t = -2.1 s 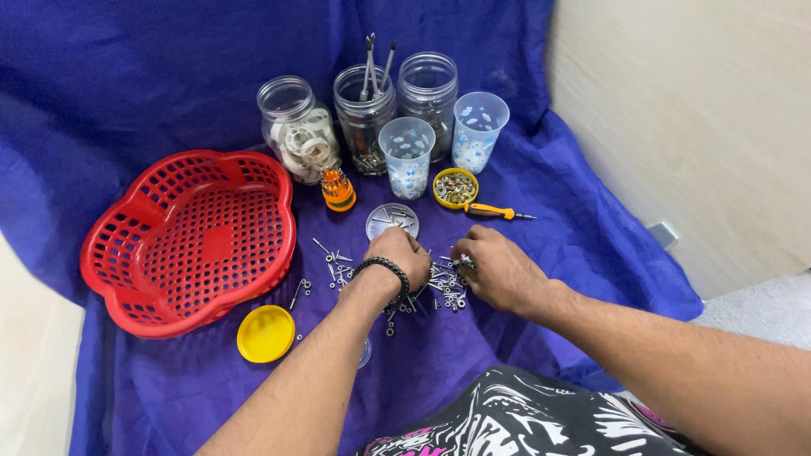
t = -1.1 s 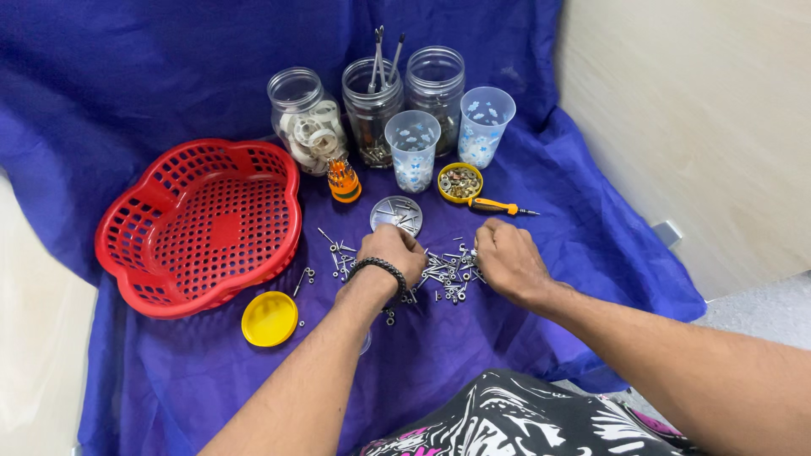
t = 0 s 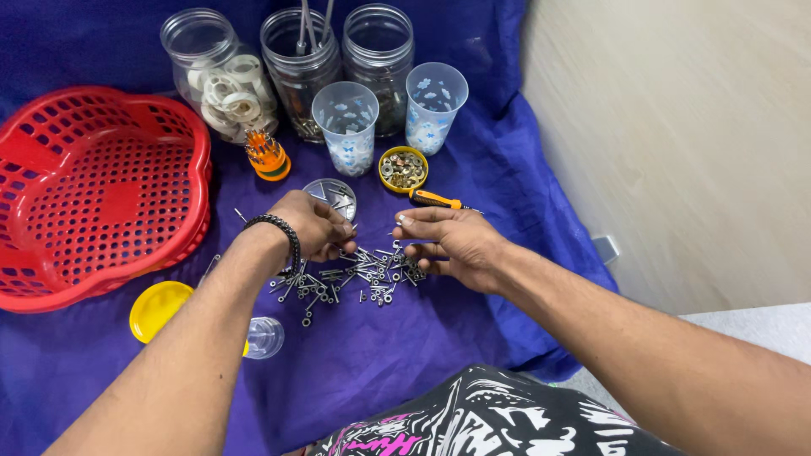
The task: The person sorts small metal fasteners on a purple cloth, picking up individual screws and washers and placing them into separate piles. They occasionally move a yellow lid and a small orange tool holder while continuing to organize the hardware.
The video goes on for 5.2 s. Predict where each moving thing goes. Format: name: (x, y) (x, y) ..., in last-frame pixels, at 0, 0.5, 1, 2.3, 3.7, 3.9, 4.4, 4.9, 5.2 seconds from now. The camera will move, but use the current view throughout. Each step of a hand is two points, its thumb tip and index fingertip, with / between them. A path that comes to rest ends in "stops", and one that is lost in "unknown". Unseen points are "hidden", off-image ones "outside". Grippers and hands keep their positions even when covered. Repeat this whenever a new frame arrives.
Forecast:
small screw with white plastic clip: hidden hidden hidden hidden (406, 222) (411, 223) (417, 210) (415, 206) (410, 204)
left hand: (350, 230)/(348, 236) (328, 251)/(332, 251) (304, 265)/(305, 253) (388, 247)/(389, 240) (409, 217)/(408, 221) (408, 218)/(409, 223) (415, 207)/(414, 223) (414, 198)/(427, 221) (408, 199)/(418, 220)
right hand: (405, 222)/(399, 221) (421, 240)/(424, 240) (408, 263)/(406, 254) (424, 239)/(423, 240) (416, 224)/(406, 233) (420, 230)/(407, 228) (417, 222)/(417, 217) (417, 211)/(418, 208) (412, 214)/(412, 205)

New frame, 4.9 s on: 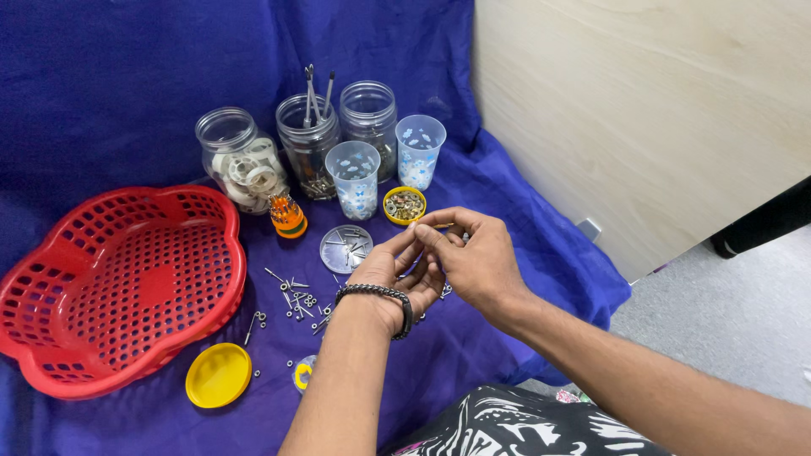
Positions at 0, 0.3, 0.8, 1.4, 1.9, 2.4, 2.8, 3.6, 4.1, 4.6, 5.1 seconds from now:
small screw with white plastic clip: (414, 227) (410, 226) (413, 228) (409, 235) (405, 239) (402, 259) (406, 261) stops
left hand: (412, 222)/(425, 240) (407, 223)/(418, 240) (408, 224)/(417, 244) (402, 228)/(406, 247) (403, 238)/(399, 237) (401, 259)/(401, 256) (398, 258)/(400, 254) (402, 261)/(404, 257) (398, 269)/(404, 258) (403, 263)/(402, 260) (405, 264)/(402, 262)
right hand: (420, 228)/(418, 227) (416, 230)/(413, 226) (420, 237)/(417, 233) (414, 245)/(413, 238) (413, 239)/(408, 254) (410, 254)/(410, 260) (407, 256)/(407, 271) (414, 262)/(421, 283) stops

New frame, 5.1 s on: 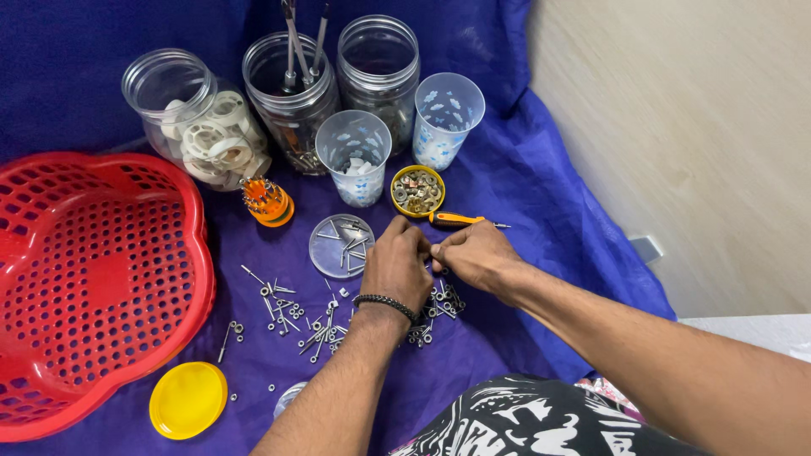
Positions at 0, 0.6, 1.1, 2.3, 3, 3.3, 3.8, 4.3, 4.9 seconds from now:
small screw with white plastic clip: (431, 251) (428, 242) (448, 256) hidden hidden hidden hidden hidden hidden
left hand: (427, 255)/(423, 252) (423, 247)/(419, 235) (441, 257)/(434, 249) (374, 258)/(377, 245) (387, 330)/(375, 290) (389, 318)/(382, 289) (366, 293)/(363, 283) (363, 285)/(359, 285) (334, 268)/(330, 269)
right hand: (436, 251)/(439, 268) (434, 240)/(440, 261) (454, 250)/(450, 264) (399, 76)/(360, 142) (425, 292)/(422, 264) (422, 319)/(414, 278) (421, 278)/(418, 275) (403, 280)/(395, 269) (387, 277)/(384, 269)

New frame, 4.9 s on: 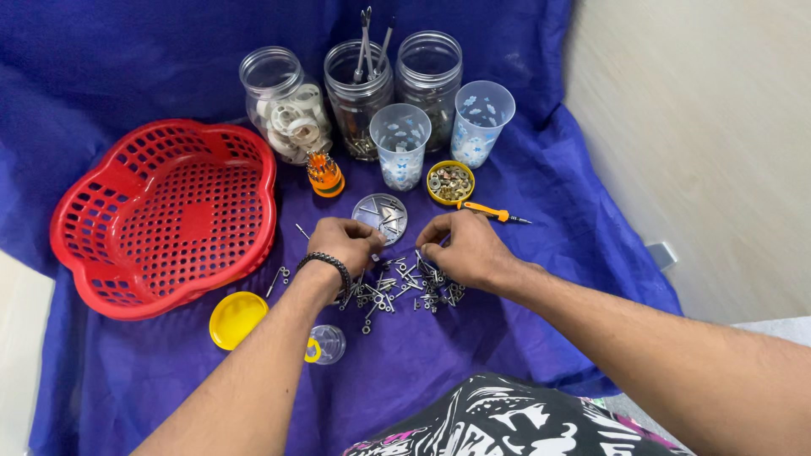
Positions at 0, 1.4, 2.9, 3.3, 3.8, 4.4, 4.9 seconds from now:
small white plastic clip: hidden hidden hidden (360, 253) (363, 244) (346, 263) (384, 205)
left hand: (381, 241)/(378, 243) (346, 218)/(345, 208) (357, 245)/(350, 243) (352, 250)/(356, 245) (355, 244)/(365, 245) (342, 255)/(347, 254) (381, 206)/(385, 203)
right hand: (426, 250)/(423, 246) (433, 251)/(435, 246) (415, 286)/(416, 276) (426, 285)/(419, 269) (406, 259)/(409, 265) (383, 274)/(383, 264) (398, 281)/(397, 268)

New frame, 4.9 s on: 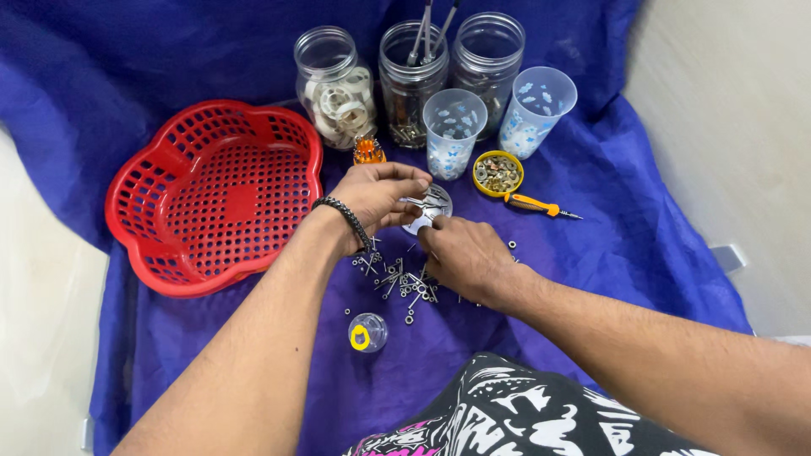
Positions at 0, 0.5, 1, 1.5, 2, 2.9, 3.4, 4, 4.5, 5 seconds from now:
small white plastic clip: (426, 185) (460, 100) hidden hidden hidden hidden hidden hidden hidden hidden
left hand: (424, 185)/(427, 183) (453, 98)/(446, 93) (431, 153)/(428, 148) (433, 275)/(414, 250) (427, 256)/(424, 247) (431, 244)/(434, 237) (429, 240)/(426, 236) (408, 208)/(418, 213) (424, 212)/(431, 219) (419, 205)/(426, 209)
right hand: (435, 262)/(435, 249) (458, 233)/(455, 226) (477, 99)/(470, 91) (469, 121)/(461, 106) (465, 254)/(458, 234) (468, 269)/(467, 266) (471, 257)/(471, 249) (461, 227)/(460, 217) (441, 223)/(440, 215) (470, 227)/(470, 218)

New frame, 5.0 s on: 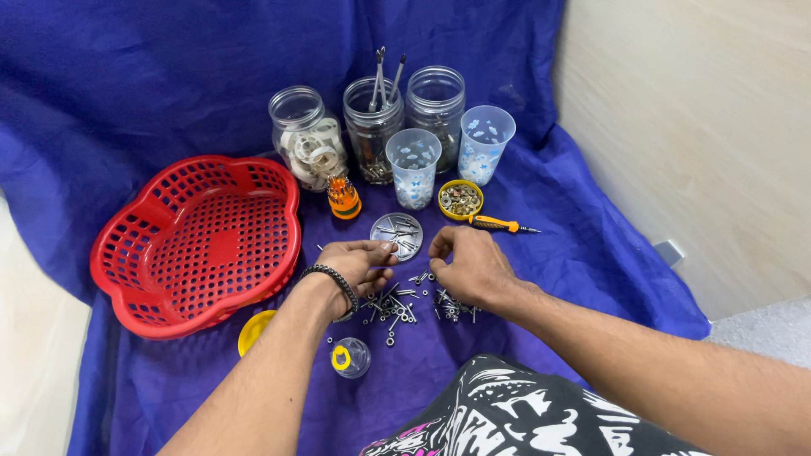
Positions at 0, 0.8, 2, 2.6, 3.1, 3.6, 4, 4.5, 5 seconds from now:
left hand: (388, 245)/(395, 249) (396, 261)/(390, 263) (394, 305)/(394, 295) (389, 309)/(387, 306) (392, 277)/(381, 271) (393, 245)/(380, 238) (397, 262)/(389, 251) (392, 325)/(393, 302) (388, 309)/(392, 305)
right hand: (435, 261)/(435, 253) (404, 265)/(398, 254) (407, 308)/(405, 301) (417, 310)/(424, 298) (415, 254)/(416, 244) (407, 240)/(407, 230) (409, 233)/(411, 226) (424, 247)/(421, 242) (436, 267)/(432, 262)

